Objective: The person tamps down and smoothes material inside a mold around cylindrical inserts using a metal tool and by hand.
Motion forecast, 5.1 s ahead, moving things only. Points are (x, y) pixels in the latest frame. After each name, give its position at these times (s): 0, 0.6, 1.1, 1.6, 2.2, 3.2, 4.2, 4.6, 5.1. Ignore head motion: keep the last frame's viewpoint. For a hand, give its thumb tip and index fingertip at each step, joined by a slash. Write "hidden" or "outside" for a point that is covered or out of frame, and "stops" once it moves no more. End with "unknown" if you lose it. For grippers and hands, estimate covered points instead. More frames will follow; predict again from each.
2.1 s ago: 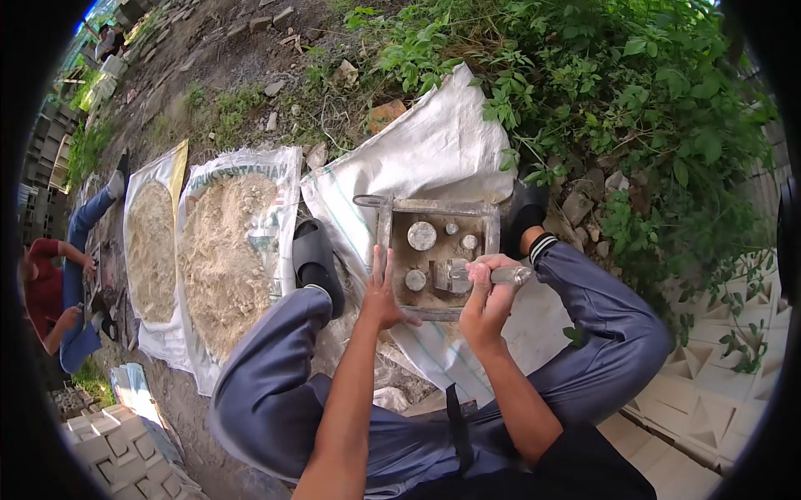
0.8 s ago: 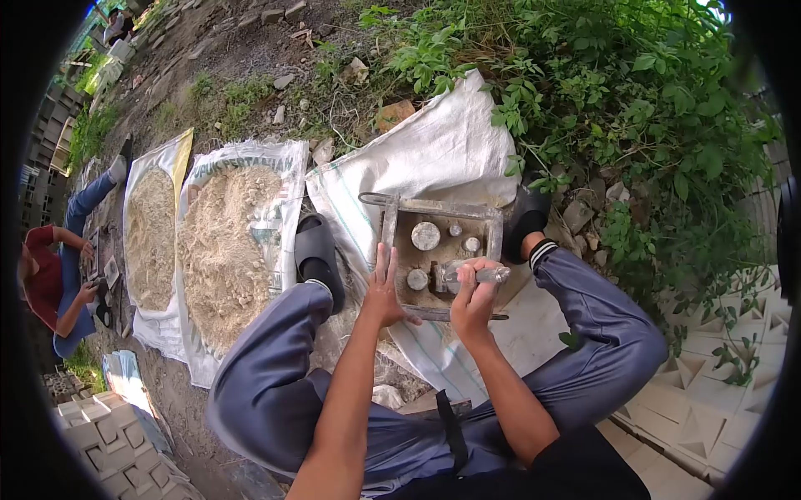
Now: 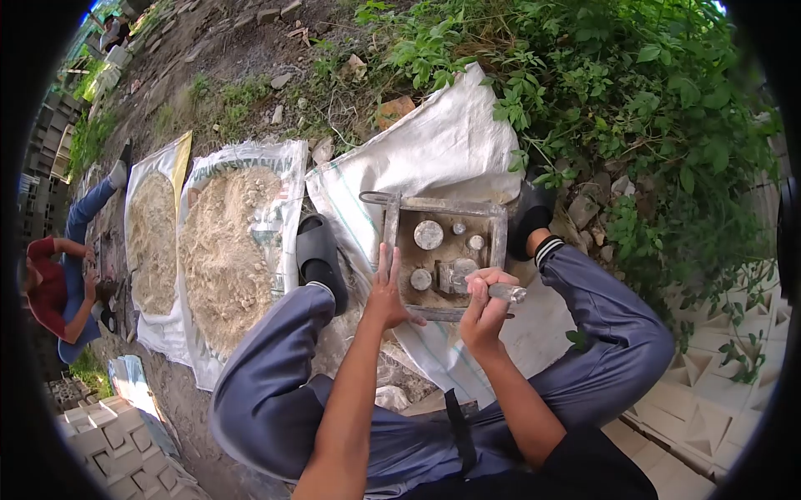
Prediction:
metal tamping tool: (482, 286) (479, 283) (496, 288) (485, 273) (490, 281) (521, 255) (547, 223) stops
right hand: (484, 280)/(485, 281) (472, 272)/(472, 276) (479, 276)/(480, 279) (473, 264)/(476, 268) (477, 273)/(485, 274) (509, 257)/(512, 249) (540, 200)/(541, 206) stops

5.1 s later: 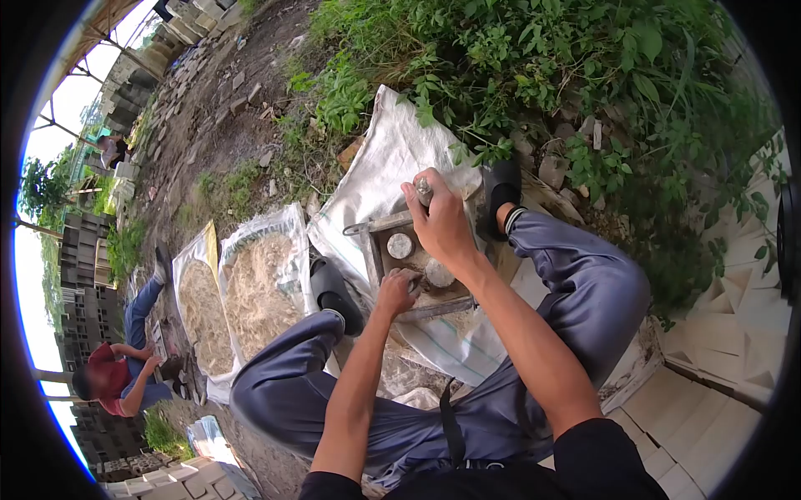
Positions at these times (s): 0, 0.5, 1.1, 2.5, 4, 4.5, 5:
metal tamping tool: (425, 200) (424, 211) (385, 279) (410, 274) (373, 275) (406, 260) (411, 264)
left hand: (418, 291)/(417, 271) (418, 296)/(401, 268) (418, 326)/(375, 270) (415, 325)/(391, 285) (381, 300)/(379, 284) (396, 308)/(377, 286) (408, 300)/(391, 260)
right hand: (406, 187)/(418, 188) (390, 209)/(417, 224) (372, 275)/(382, 277) (403, 263)/(408, 268) (356, 281)/(374, 275) (382, 252)/(395, 264) (384, 247)/(404, 266)

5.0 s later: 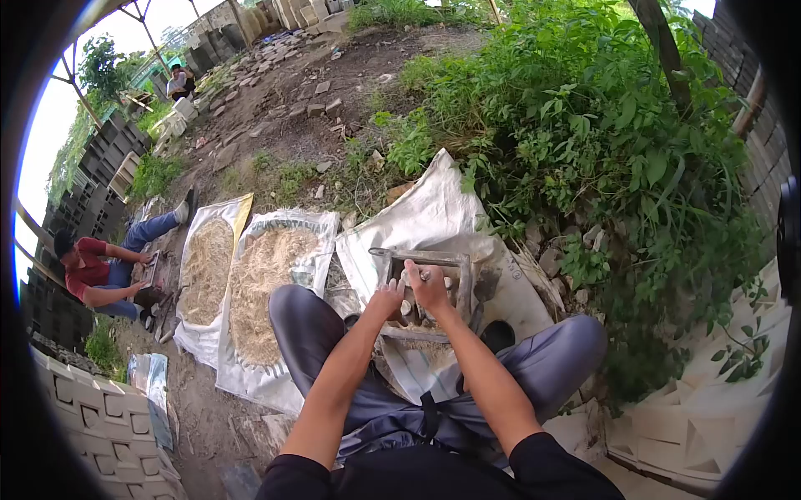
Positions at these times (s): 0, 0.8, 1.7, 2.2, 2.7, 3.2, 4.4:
metal tamping tool: (423, 280) (401, 288) (420, 296) (420, 294) (417, 297) (413, 292) (399, 301)
left hand: (402, 320)/(402, 283) (402, 315)/(409, 299) (399, 344)/(379, 289) (402, 341)/(380, 285) (400, 339)/(379, 284) (399, 341)/(394, 298) (400, 322)/(396, 301)
right hand: (410, 260)/(417, 281) (390, 266)/(396, 289) (418, 273)/(413, 294) (422, 267)/(417, 293) (416, 274)/(414, 298) (409, 269)/(411, 290) (388, 281)/(394, 299)

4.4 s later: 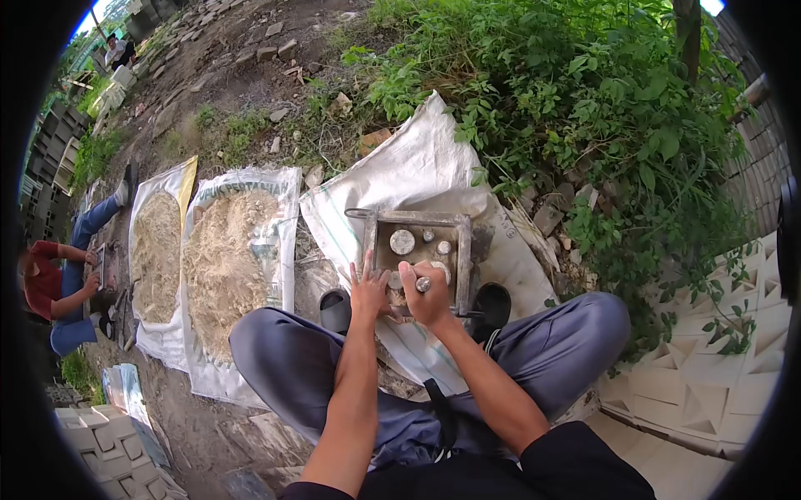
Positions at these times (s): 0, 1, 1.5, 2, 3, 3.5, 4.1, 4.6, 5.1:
metal tamping tool: (417, 289) (439, 284) (450, 279) (455, 276) (483, 258) (487, 254) (488, 255) (484, 256) (493, 248)
left hand: (393, 298)/(385, 273) (400, 321)/(385, 275) (399, 321)/(385, 275) (403, 319)/(400, 268) (403, 291)/(401, 266) (447, 317)/(446, 307) (413, 314)/(409, 306) (416, 290)/(378, 266) (407, 298)/(376, 266)
right hand: (401, 265)/(408, 285) (437, 263)/(432, 288) (445, 253)/(440, 281) (446, 250)/(445, 279) (472, 232)/(469, 258) (473, 230)/(474, 258) (474, 233)/(473, 260) (470, 231)/(467, 258) (481, 223)/(478, 254)

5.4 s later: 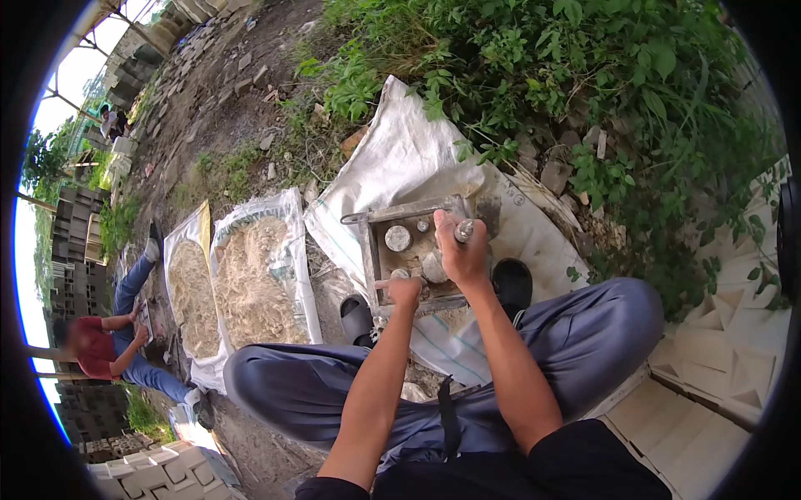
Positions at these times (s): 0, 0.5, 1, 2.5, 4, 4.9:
left hand: (412, 282)/(369, 279) (422, 296)/(417, 299) (423, 284)/(417, 278) (418, 280)/(412, 265) (421, 279)/(419, 249) (416, 268)/(429, 242)
right hand: (438, 212)/(447, 244) (440, 212)/(449, 245) (448, 207)/(453, 239) (455, 205)/(466, 239) (452, 208)/(453, 238) (458, 204)/(470, 236)

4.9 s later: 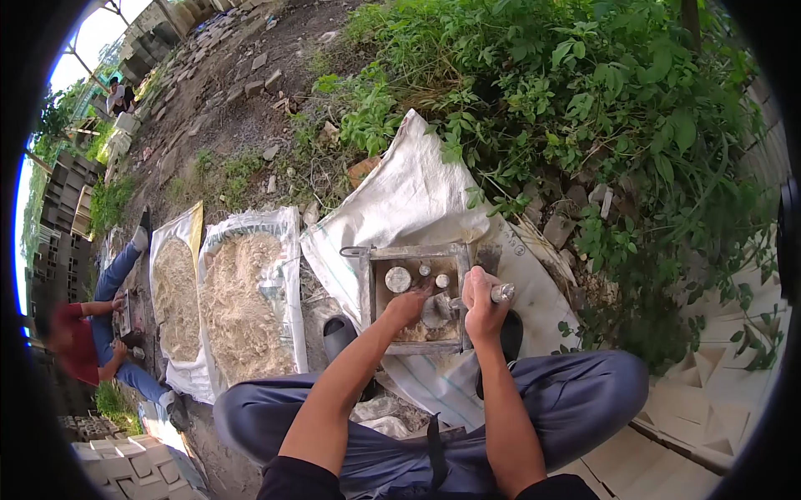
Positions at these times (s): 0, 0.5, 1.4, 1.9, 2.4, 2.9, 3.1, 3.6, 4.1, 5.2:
metal tamping tool: (481, 299) (477, 304) (472, 301) (461, 341) (473, 329) (440, 323) (418, 321) (423, 322) (431, 320) (399, 335)
left hand: (412, 309)/(428, 285) (417, 311)/(425, 285) (405, 321)/(399, 312) (415, 340)/(400, 335) (441, 350)/(436, 343) (393, 335)/(389, 307) (396, 341)/(385, 304) (386, 355)/(396, 315) (391, 360)/(396, 319) (383, 334)/(364, 291)
right hand: (475, 268)/(481, 301) (474, 274)/(471, 303) (465, 272)/(472, 303) (463, 297)/(463, 337) (452, 292)/(467, 331) (421, 289)/(426, 323) (401, 292)/(405, 318) (412, 290)/(412, 316) (433, 286)/(422, 311) (389, 330)/(393, 324)

